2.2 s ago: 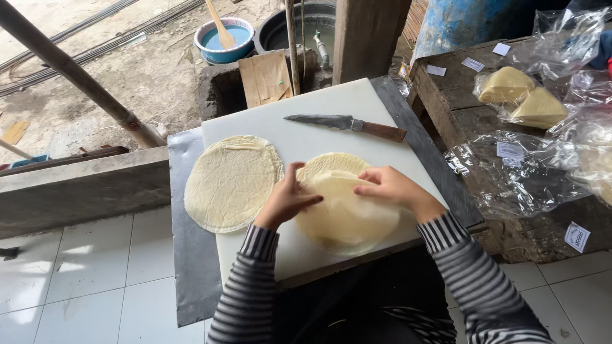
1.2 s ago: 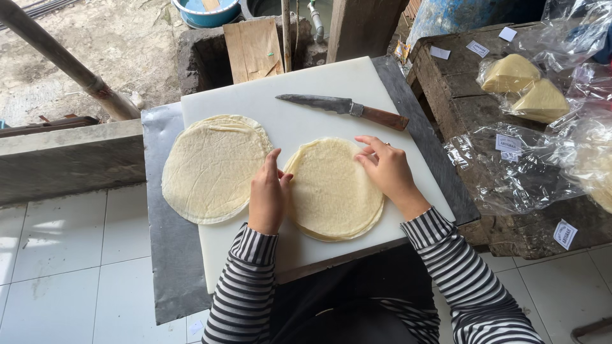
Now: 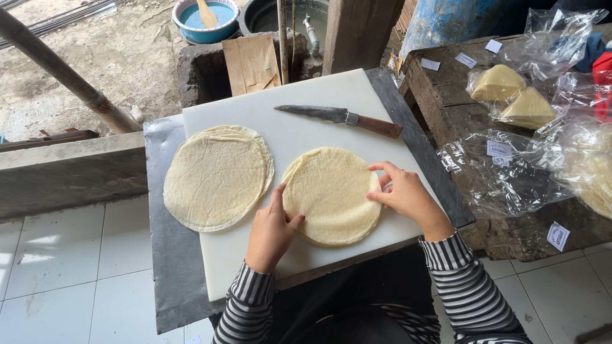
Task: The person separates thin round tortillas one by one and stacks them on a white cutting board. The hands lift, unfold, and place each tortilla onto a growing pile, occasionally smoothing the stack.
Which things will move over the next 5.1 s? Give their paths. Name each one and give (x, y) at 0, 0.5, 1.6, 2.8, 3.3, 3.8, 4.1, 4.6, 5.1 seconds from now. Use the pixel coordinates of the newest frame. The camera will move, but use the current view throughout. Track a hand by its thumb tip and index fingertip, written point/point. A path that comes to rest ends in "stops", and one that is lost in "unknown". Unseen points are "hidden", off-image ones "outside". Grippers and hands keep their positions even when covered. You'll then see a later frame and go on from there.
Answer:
thin round tortilla: hidden hidden (197, 196) (270, 275) (287, 285) (310, 317) (315, 304) (320, 293) (333, 307)
thin round tortilla: hidden hidden (191, 196) (260, 270) (281, 281) (308, 315) (309, 298) (314, 289) (329, 303)
left hand: (302, 217)/(283, 181) (327, 203)/(314, 175) (193, 220)/(197, 219) (280, 288)/(277, 283) (313, 319)/(309, 315) (322, 323)/(315, 326) (330, 325)/(325, 323) (322, 313)/(317, 311) (341, 311)/(327, 303)
right hand: (369, 196)/(370, 170) (322, 214)/(319, 176) (215, 222)/(208, 214) (295, 287)/(292, 275) (356, 330)/(351, 298) (341, 313)/(335, 313) (331, 320)/(332, 312) (344, 305)/(343, 302) (335, 306)/(340, 283)

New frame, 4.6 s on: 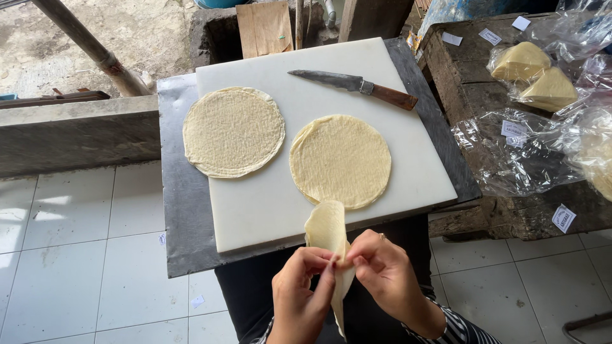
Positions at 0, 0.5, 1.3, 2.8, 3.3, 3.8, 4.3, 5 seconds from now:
thin round tortilla: (333, 247) (343, 262) (349, 273) (350, 259) (355, 257) (358, 250) (362, 253) (379, 234)
thin round tortilla: (327, 243) (340, 258) (345, 273) (342, 259) (349, 257) (352, 249) (354, 253) (340, 237)
left hand: (335, 265)/(329, 262) (352, 264)/(338, 259) (331, 260)/(340, 252) (329, 247)/(326, 235) (345, 245)/(344, 245) (341, 236)/(346, 231) (361, 240)/(356, 233) (309, 231)/(315, 230)
right hand: (355, 259)/(355, 256) (346, 261)/(351, 241) (352, 246)/(344, 237) (372, 226)/(365, 229) (368, 235)/(367, 240) (367, 233)/(373, 241) (369, 229)/(364, 234) (399, 215)/(389, 216)

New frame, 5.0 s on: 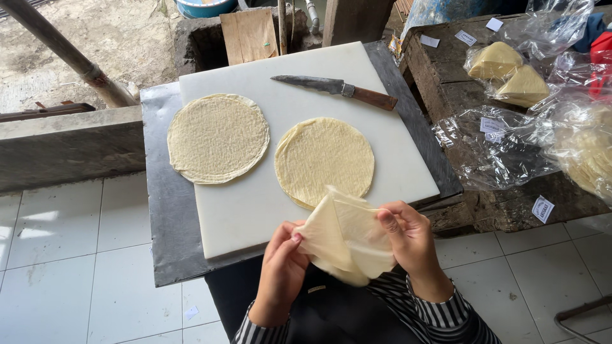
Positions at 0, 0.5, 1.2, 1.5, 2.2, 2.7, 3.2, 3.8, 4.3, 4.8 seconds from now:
thin round tortilla: (365, 234) (368, 228) (364, 224) (349, 239) (347, 258) (346, 261) (364, 249) (419, 233) (330, 173) (329, 167)
thin round tortilla: (327, 239) (330, 236) (287, 242) (299, 250) (304, 246) (302, 251) (268, 255) (188, 215) (233, 212) (233, 212)
left hand: (296, 234)/(303, 233) (310, 224)/(321, 219) (247, 238)/(258, 219) (280, 264)/(290, 251) (290, 252)/(303, 237) (283, 251)/(290, 235) (211, 242)/(228, 219) (220, 184)/(225, 186) (276, 128)/(300, 141) (293, 156)/(275, 134)
right hand: (384, 215)/(375, 216) (395, 191)/(384, 198) (415, 192)/(403, 192) (393, 227)/(372, 234) (405, 229)/(333, 225) (368, 264)/(361, 256) (394, 237)/(383, 238) (420, 217)/(402, 222) (340, 133)/(332, 136) (348, 133)/(352, 127)

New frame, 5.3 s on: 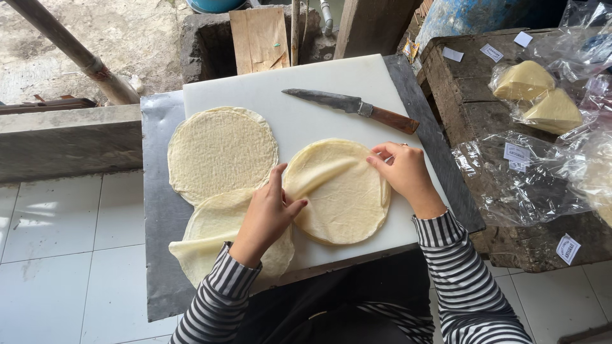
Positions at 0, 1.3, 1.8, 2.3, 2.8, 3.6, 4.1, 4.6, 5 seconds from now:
left hand: (303, 202)/(285, 167) (305, 215)/(298, 181) (298, 172)/(283, 156) (307, 177)/(295, 158) (354, 219)/(324, 169) (307, 246)/(304, 216) (302, 236)/(297, 219) (298, 216)/(288, 191) (285, 207)/(274, 188)
right hand: (369, 160)/(374, 150) (380, 203)/(387, 179) (385, 181)/(392, 167) (388, 184)/(394, 170) (341, 206)/(339, 168) (342, 237)/(339, 209) (320, 245)/(319, 233) (346, 202)/(345, 197) (341, 212)/(344, 200)

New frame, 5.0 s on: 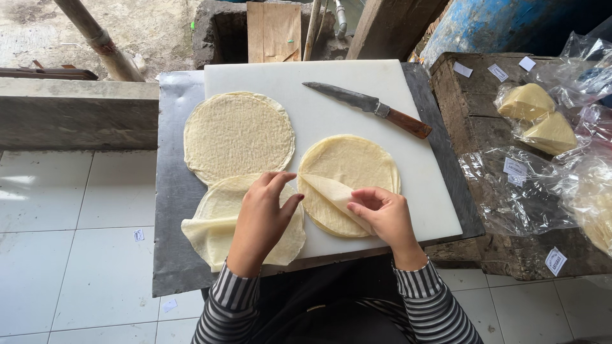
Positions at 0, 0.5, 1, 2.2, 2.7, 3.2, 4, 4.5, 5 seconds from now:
thin round tortilla: (241, 222) (241, 222) (247, 230) (294, 315) (356, 261) (347, 188) (350, 187) stops
left hand: (302, 194)/(292, 174) (237, 225)/(221, 208) (213, 233)/(196, 220) (296, 267)/(299, 258) (319, 254)/(320, 241) (315, 153)/(311, 133) (309, 183)/(300, 150) (310, 182)/(295, 150) (307, 170)/(300, 162)
right hand: (350, 206)/(353, 194) (327, 241)/(323, 215) (333, 208)/(334, 170) (333, 304)/(291, 264) (390, 249)/(386, 243) (374, 156)/(378, 150) (392, 200)/(396, 178) (392, 200)/(398, 179) (400, 181)/(407, 172)

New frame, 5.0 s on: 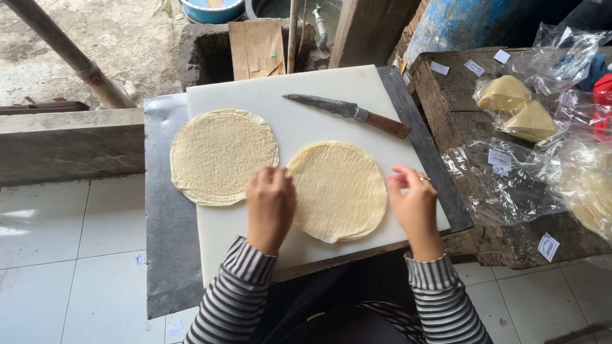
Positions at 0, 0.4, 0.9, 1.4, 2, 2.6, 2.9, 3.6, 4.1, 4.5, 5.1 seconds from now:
stack of pale tortillas: (224, 157) (224, 157) (224, 157) (224, 157) (224, 157) (224, 157) (224, 157) (216, 158) (224, 125) (241, 119) (382, 88)
pale round tortilla layer: hidden hidden hidden hidden hidden hidden hidden (205, 157) (205, 141) (194, 146) (200, 152)
left hand: (290, 176)/(283, 169) (284, 184)/(276, 180) (309, 188)/(297, 167) (335, 217)/(317, 172) (326, 207)/(314, 176) (262, 164)/(254, 162) (265, 167)/(261, 163) (212, 126)/(217, 138) (195, 142)/(207, 136) (153, 148)/(160, 134) (204, 134)/(212, 124)
right hand: (383, 179)/(389, 170) (379, 186)/(389, 171) (361, 183)/(368, 159) (337, 195)/(336, 157) (333, 205)/(330, 166) (340, 214)/(334, 183) (304, 176)/(299, 153) (235, 129)/(227, 135) (245, 102)/(239, 104) (255, 85)/(250, 88) (398, 45)/(394, 44)

